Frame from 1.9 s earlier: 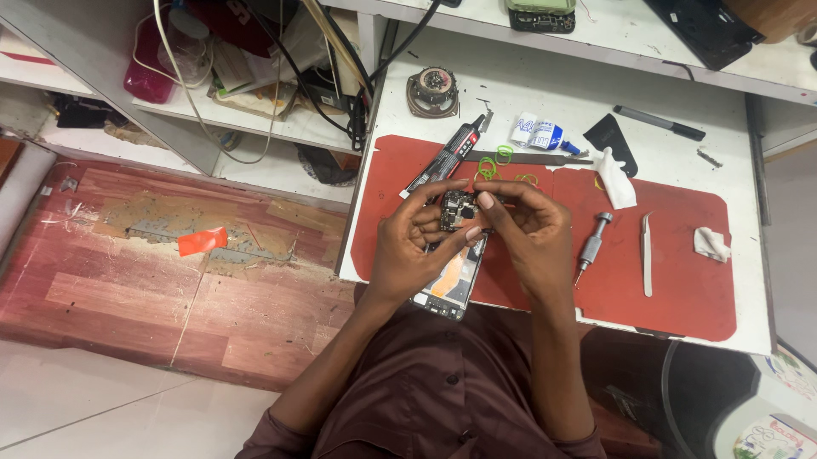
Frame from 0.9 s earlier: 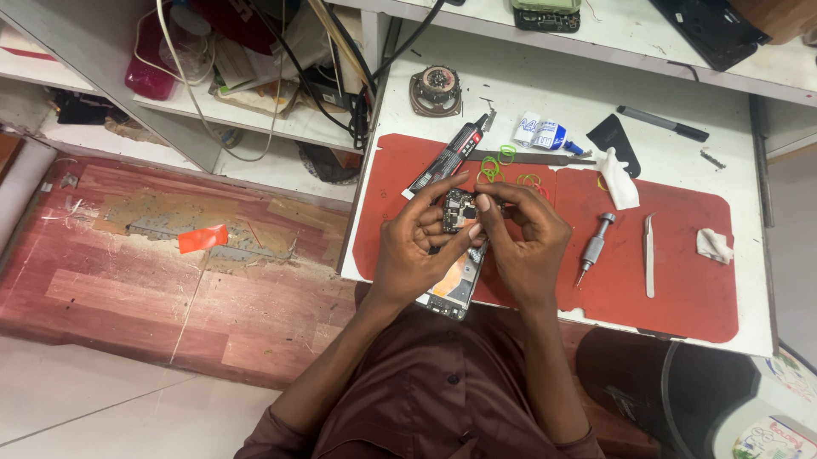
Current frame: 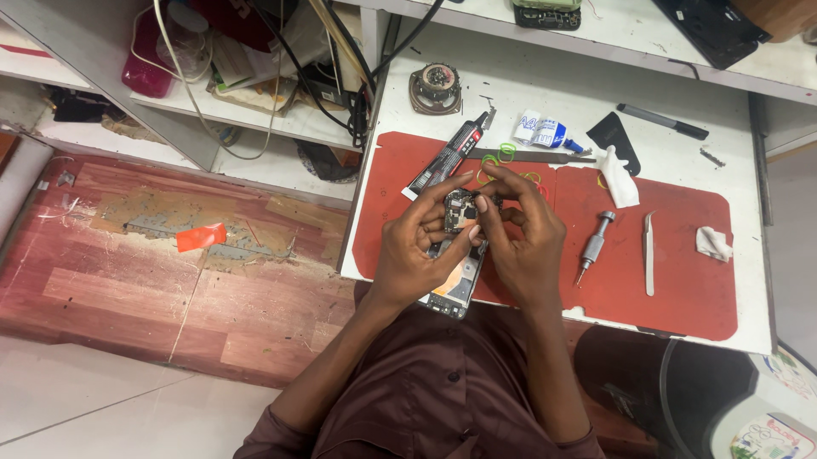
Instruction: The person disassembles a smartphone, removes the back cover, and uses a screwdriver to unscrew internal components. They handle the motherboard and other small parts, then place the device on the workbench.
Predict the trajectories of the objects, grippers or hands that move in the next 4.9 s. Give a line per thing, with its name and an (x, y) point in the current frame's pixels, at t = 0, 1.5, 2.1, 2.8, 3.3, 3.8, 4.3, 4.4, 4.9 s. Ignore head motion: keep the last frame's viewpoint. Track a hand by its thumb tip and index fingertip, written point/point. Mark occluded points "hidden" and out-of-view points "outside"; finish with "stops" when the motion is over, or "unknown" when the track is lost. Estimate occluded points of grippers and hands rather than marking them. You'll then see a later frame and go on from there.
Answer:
opened smartphone chassis with orange flex cable: (457, 270) (463, 248) (463, 246) (463, 240) (461, 235) (474, 241) stops
phone motherboard with copper foil: (465, 213) (497, 194) (530, 212) (541, 230) (537, 215) (509, 200) (495, 201) stops
left hand: (474, 231)/(466, 173) (488, 267)/(452, 177) (475, 290)/(475, 202) (473, 279)/(486, 220) (476, 273)/(469, 199) (486, 276)/(466, 183) (484, 279)/(460, 177) stops
right hand: (479, 199)/(487, 164) (517, 179)/(516, 165) (546, 194)/(558, 162) (549, 206)/(547, 197) (552, 209)/(548, 192) (539, 209)/(542, 179) (520, 209)/(523, 185) stops

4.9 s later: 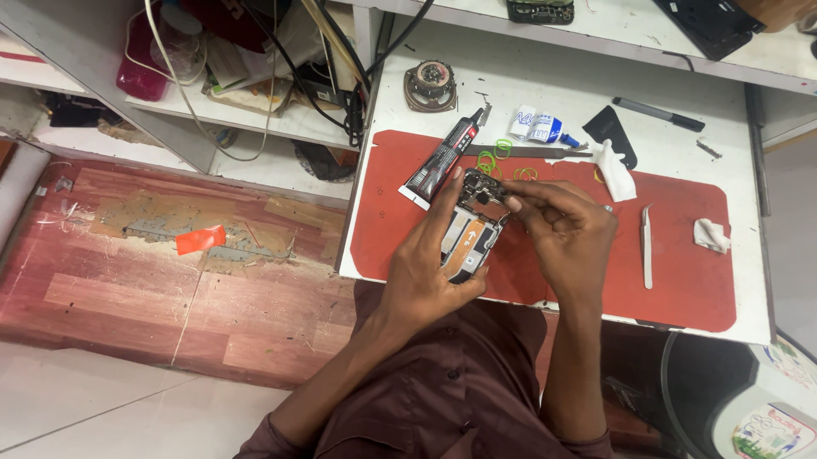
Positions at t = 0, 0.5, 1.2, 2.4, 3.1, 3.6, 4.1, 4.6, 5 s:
opened smartphone chassis with orange flex cable: (470, 233) (470, 236) (463, 246) (469, 258) (460, 255) (453, 256) (446, 240) (451, 244) (455, 249)
phone motherboard with copper foil: (485, 196) (485, 201) (482, 202) (482, 219) (471, 208) (458, 206) (448, 195) (454, 199) (460, 206)
tiny black camera module: hidden hidden hidden hidden hidden hidden (520, 218) (527, 211) (472, 189)
left hand: (482, 270)/(453, 175) (487, 271)/(464, 182) (459, 217)/(458, 202) (464, 222)/(464, 205) (450, 214)/(449, 194) (460, 214)/(452, 179) (449, 194)/(451, 167) (459, 208)/(457, 169) (469, 216)/(465, 174)
right hand: (511, 200)/(512, 179) (506, 203)/(507, 183) (508, 200)/(512, 181) (480, 206)/(480, 199) (476, 213)/(490, 169) (471, 219)/(479, 176) (562, 216)/(567, 200) (534, 214)/(534, 201) (480, 192)/(483, 174)

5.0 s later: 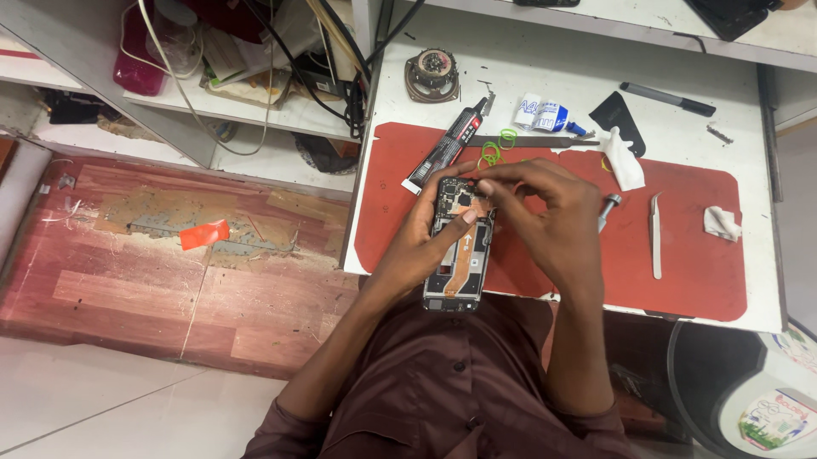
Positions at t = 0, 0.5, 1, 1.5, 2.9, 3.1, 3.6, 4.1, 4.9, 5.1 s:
left hand: (475, 210)/(470, 167) (474, 215)/(467, 164) (475, 213)/(468, 162) (477, 216)/(469, 161) (475, 218)/(468, 166) (474, 220)/(468, 165) (475, 224)/(470, 167) stops
right hand: (486, 186)/(489, 167) (478, 185)/(478, 165) (478, 191)/(481, 164) (480, 198)/(473, 178) (481, 190)/(472, 182) (481, 190)/(471, 185) (482, 193)/(474, 185) (483, 194)/(486, 181) (489, 192)/(494, 180) (475, 200)/(483, 185)

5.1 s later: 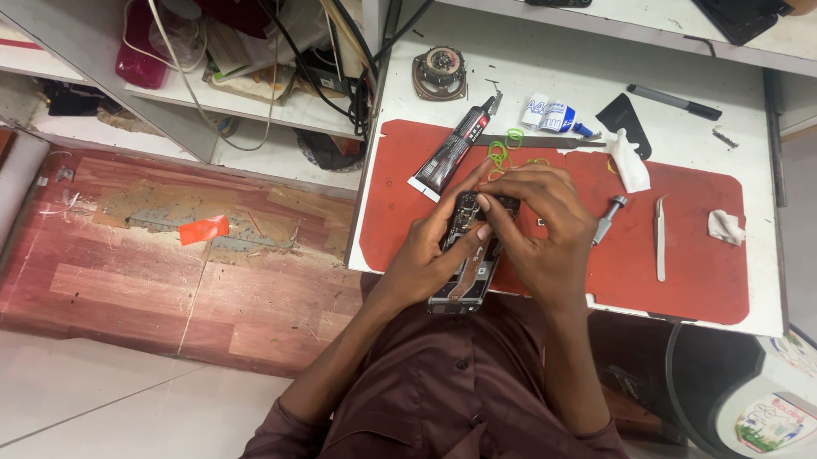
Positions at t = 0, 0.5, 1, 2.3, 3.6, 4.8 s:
opened smartphone chassis with orange flex cable: (471, 254) (473, 257) (472, 257) (518, 260) (511, 253) (509, 242)
left hand: (485, 229)/(480, 169) (494, 236)/(484, 166) (488, 238)/(480, 169) (518, 272)/(516, 232) (484, 260)/(488, 243) (481, 236)/(481, 228)
right hand: (483, 200)/(492, 185) (514, 187)/(511, 174) (488, 203)/(491, 181) (526, 256)/(545, 243) (512, 252)/(534, 237) (511, 243)/(531, 231)

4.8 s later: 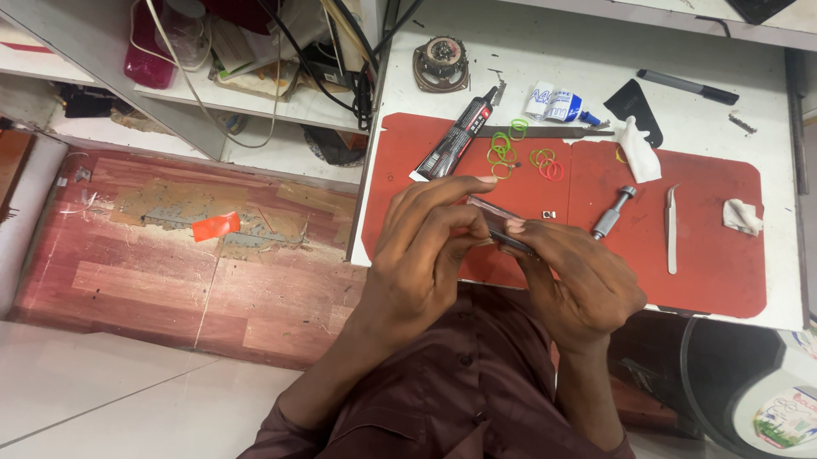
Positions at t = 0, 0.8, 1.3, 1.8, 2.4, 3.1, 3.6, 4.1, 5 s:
opened smartphone chassis with orange flex cable: (506, 236) (505, 239) (507, 235) (509, 238) (519, 225) (491, 260) (492, 260) (489, 270) (457, 270)
phone motherboard with copper foil: hidden hidden hidden hidden hidden (503, 208) (504, 210) (495, 217) (460, 217)
left hand: (476, 231)/(474, 223) (484, 244)/(485, 224) (469, 215)/(487, 215) (495, 242)/(497, 221) (506, 226)/(508, 196) (486, 178)/(493, 161) (491, 187)/(488, 172) (483, 199)/(477, 185) (415, 188)/(478, 179)
right hand: (509, 237)/(529, 224) (509, 237)/(526, 222) (511, 237)/(531, 225) (512, 237)/(530, 223) (529, 223)/(540, 208) (525, 187)/(522, 173) (525, 192)/(521, 177) (512, 201)/(508, 184) (557, 204)/(558, 178)

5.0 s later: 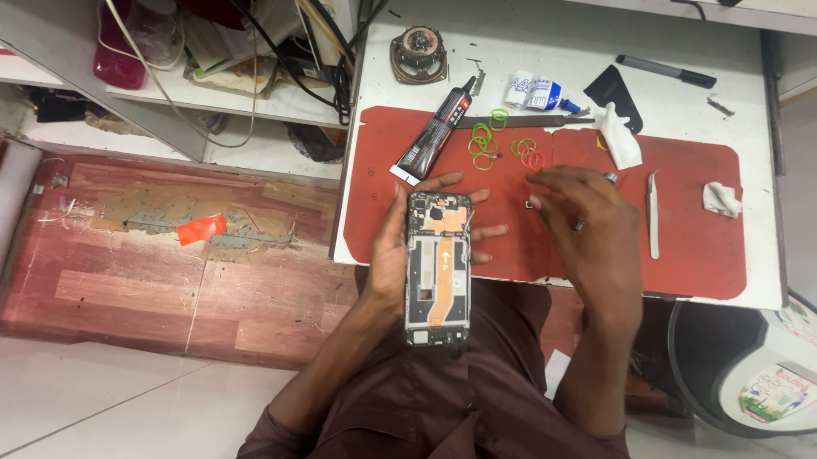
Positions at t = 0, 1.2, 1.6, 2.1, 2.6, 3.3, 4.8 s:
small silver-framed camera module: (530, 204) hidden (527, 208) (517, 195) (471, 206) (429, 213) (429, 211)
left hand: (394, 186)/(458, 175) (393, 186)/(454, 180) (392, 184)/(456, 180) (400, 186)/(464, 188) (409, 194)/(462, 197) (409, 190)/(469, 197) (413, 207)/(451, 212)
right hand: (536, 198)/(536, 172) (516, 208)/(512, 203) (547, 205)/(536, 193) (532, 197)/(533, 187) (481, 211)/(472, 192) (446, 226)/(443, 197) (443, 222)/(446, 197)

